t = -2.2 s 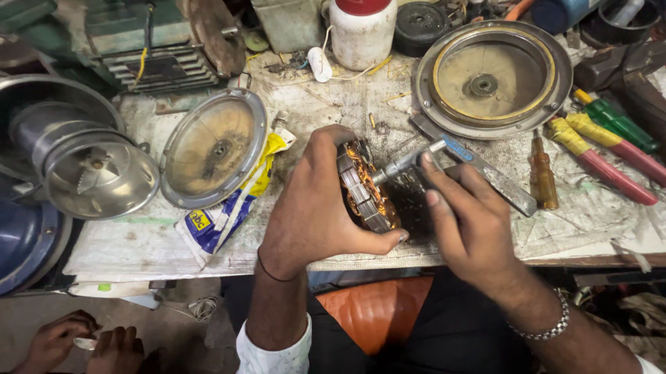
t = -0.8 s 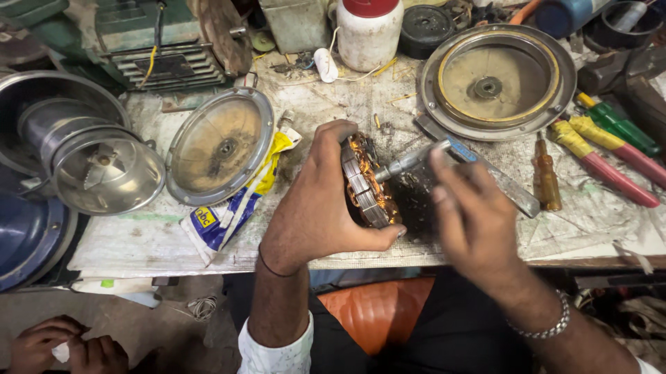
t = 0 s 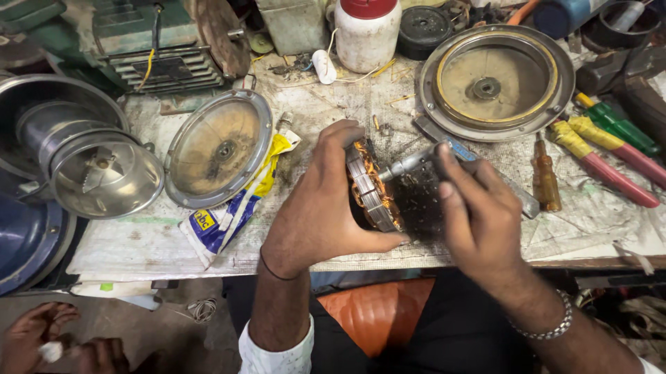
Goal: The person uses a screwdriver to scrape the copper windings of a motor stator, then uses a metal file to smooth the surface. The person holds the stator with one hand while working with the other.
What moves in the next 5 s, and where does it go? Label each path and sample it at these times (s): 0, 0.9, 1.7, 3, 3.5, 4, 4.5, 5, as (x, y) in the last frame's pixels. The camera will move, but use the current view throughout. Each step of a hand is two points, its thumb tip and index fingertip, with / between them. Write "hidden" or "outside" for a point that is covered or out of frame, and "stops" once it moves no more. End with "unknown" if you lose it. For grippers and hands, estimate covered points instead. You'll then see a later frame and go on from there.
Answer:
copper-wound motor stator with steel shaft: (373, 185) (391, 194) (388, 191) (385, 185) (385, 186) stops
flat dark gray abrasive file: (448, 177) (430, 195) (448, 182) hidden (422, 194) (448, 181) (420, 198) (425, 193)
left hand: (400, 242)/(354, 127) (420, 248)/(374, 144) (414, 247)/(367, 133) (412, 235)/(365, 124) (417, 233)/(367, 121) (412, 236)/(355, 120) (410, 236)/(354, 122) (410, 236)/(354, 126)
right hand: (438, 189)/(434, 149) (432, 200)/(418, 165) (439, 190)/(430, 155) (436, 191)/(427, 154) (434, 200)/(425, 162) (438, 193)/(431, 154) (425, 204)/(414, 168) (434, 198)/(425, 160)

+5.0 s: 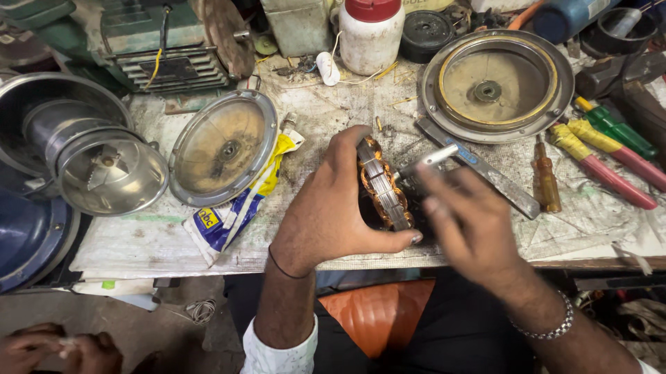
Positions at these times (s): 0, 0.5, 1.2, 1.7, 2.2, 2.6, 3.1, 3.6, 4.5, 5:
copper-wound motor stator with steel shaft: (382, 185) (381, 186) (381, 185) (378, 191) (389, 205) (390, 206) (393, 206) (391, 195) (384, 190) (380, 186)
flat dark gray abrasive file: (427, 194) (450, 180) (450, 180) (451, 179) (458, 184) (429, 202) (428, 202) (428, 201) (454, 189) (426, 198)
left hand: (412, 236)/(356, 127) (412, 236)/(357, 124) (409, 237)/(357, 125) (409, 239)/(371, 133) (418, 254)/(381, 160) (418, 252)/(379, 161) (416, 254)/(382, 161) (418, 247)/(378, 147) (415, 242)/(374, 132) (414, 235)/(366, 132)
right hand: (435, 199)/(426, 161) (444, 189)/(437, 154) (439, 195)/(431, 157) (444, 188)/(438, 153) (454, 189)/(446, 156) (442, 200)/(431, 168) (436, 203)/(424, 170) (434, 201)/(423, 169) (446, 195)/(443, 160) (428, 209)/(420, 174)

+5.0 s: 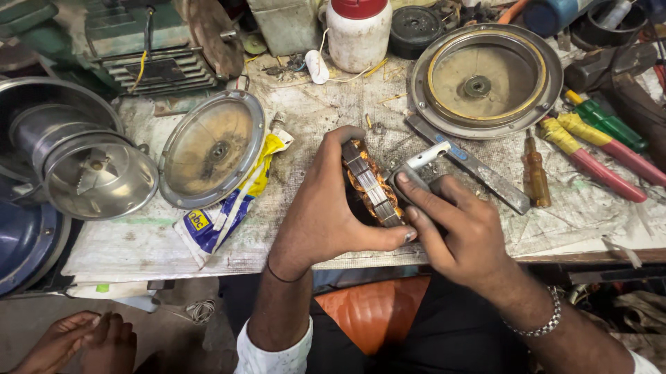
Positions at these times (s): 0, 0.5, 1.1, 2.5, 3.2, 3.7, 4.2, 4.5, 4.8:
copper-wound motor stator with steel shaft: (371, 184) (375, 185) (384, 190) (382, 190) (375, 185) (384, 189) (379, 188) (374, 188) (371, 186)
left hand: (406, 233)/(356, 130) (407, 234)/(355, 130) (419, 239)/(359, 135) (413, 239)/(355, 135) (407, 234)/(350, 123) (417, 242)/(363, 132) (412, 233)/(362, 129) (407, 233)/(356, 129) (405, 232)/(355, 128)
right hand: (421, 206)/(411, 171) (428, 199)/(416, 164) (434, 194)/(420, 162) (432, 191)/(424, 156) (423, 198)/(413, 164) (425, 196)/(415, 163) (423, 198)/(410, 168) (427, 194)/(416, 163) (431, 191)/(418, 157)

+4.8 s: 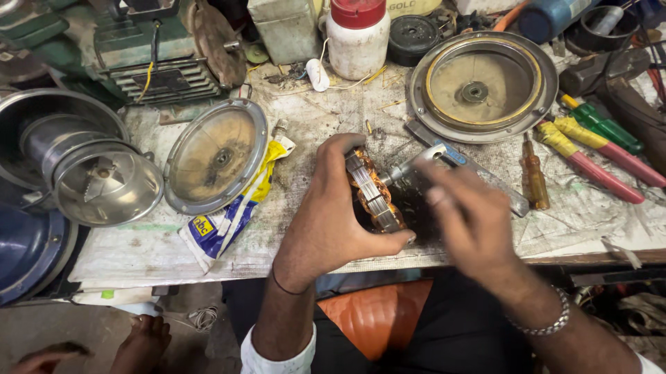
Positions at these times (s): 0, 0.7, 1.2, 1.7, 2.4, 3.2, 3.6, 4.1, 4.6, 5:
copper-wound motor stator with steel shaft: (373, 190) (365, 187) (365, 188) (365, 186) (367, 187) (388, 202) (395, 202) (398, 200) (383, 195) (378, 188)
flat dark gray abrasive file: (425, 192) (442, 179) (447, 178) (416, 196) (412, 196) (435, 186) (430, 193) (432, 192) (433, 191) (419, 198)
left hand: (406, 236)/(356, 134) (397, 231)/(346, 133) (396, 231)/(348, 133) (395, 232)/(347, 131) (401, 233)/(351, 130) (422, 253)/(367, 148) (428, 250)/(379, 154) (425, 251)/(381, 146) (413, 248)/(366, 133) (409, 233)/(358, 122)
right hand: (432, 195)/(418, 162) (436, 189)/(425, 154) (442, 184)/(434, 150) (425, 198)/(412, 163) (423, 202)/(408, 167) (431, 195)/(419, 164) (429, 203)/(414, 171) (429, 200)/(418, 172) (428, 202)/(417, 168) (419, 208)/(406, 174)

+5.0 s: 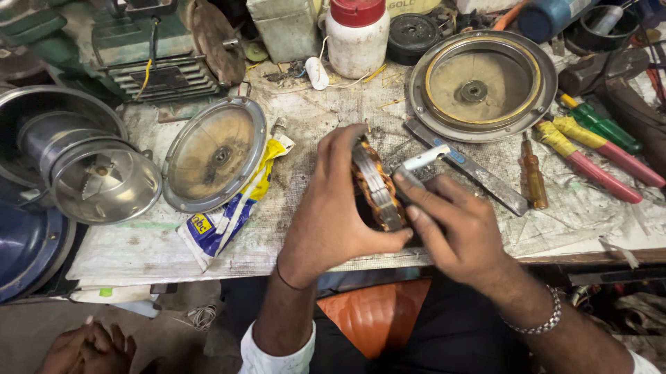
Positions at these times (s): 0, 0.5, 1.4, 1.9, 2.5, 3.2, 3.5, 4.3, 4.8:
copper-wound motor stator with steel shaft: (377, 187) (366, 185) (373, 190) (386, 190) (384, 188) (397, 188) stops
flat dark gray abrasive file: (418, 197) (436, 184) (452, 188) (470, 170) (438, 196) (440, 188) (443, 178) (446, 181) (440, 177)
left hand: (408, 232)/(357, 121) (397, 234)/(359, 134) (401, 224)/(378, 136) (421, 225)/(391, 174) (406, 193)/(384, 170) (412, 195)/(406, 164) (418, 203)/(410, 160) (409, 207)/(407, 164) (412, 206)/(408, 166)
right hand: (418, 207)/(405, 173) (425, 201)/(415, 165) (457, 187)/(441, 152) (480, 176)/(468, 143) (463, 207)/(438, 187) (426, 206)/(429, 192) (442, 188)/(433, 179) (441, 199)/(428, 186) (440, 196)/(427, 187)

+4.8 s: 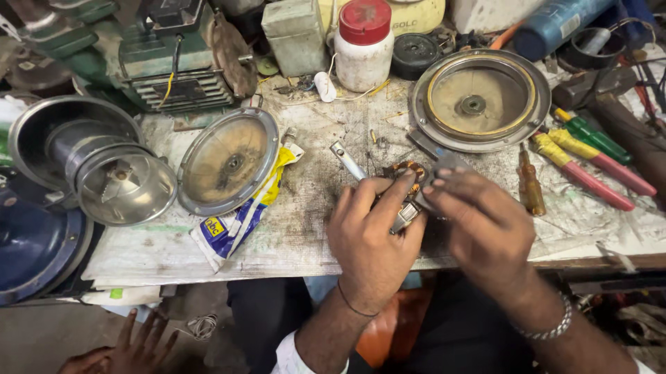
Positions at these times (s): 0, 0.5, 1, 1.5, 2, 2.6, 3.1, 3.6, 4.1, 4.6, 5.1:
left hand: (415, 213)/(411, 174) (404, 206)/(407, 172) (399, 208)/(409, 172) (411, 206)/(407, 175) stops
right hand: (442, 203)/(430, 195) (433, 213)/(418, 207) (434, 212)/(422, 206) (443, 205)/(429, 196) (436, 210)/(422, 200) (435, 224)/(415, 207) (429, 222)/(415, 211) (444, 206)/(427, 198) (439, 209)/(424, 200) (431, 214)/(418, 207) (436, 207)/(419, 200)

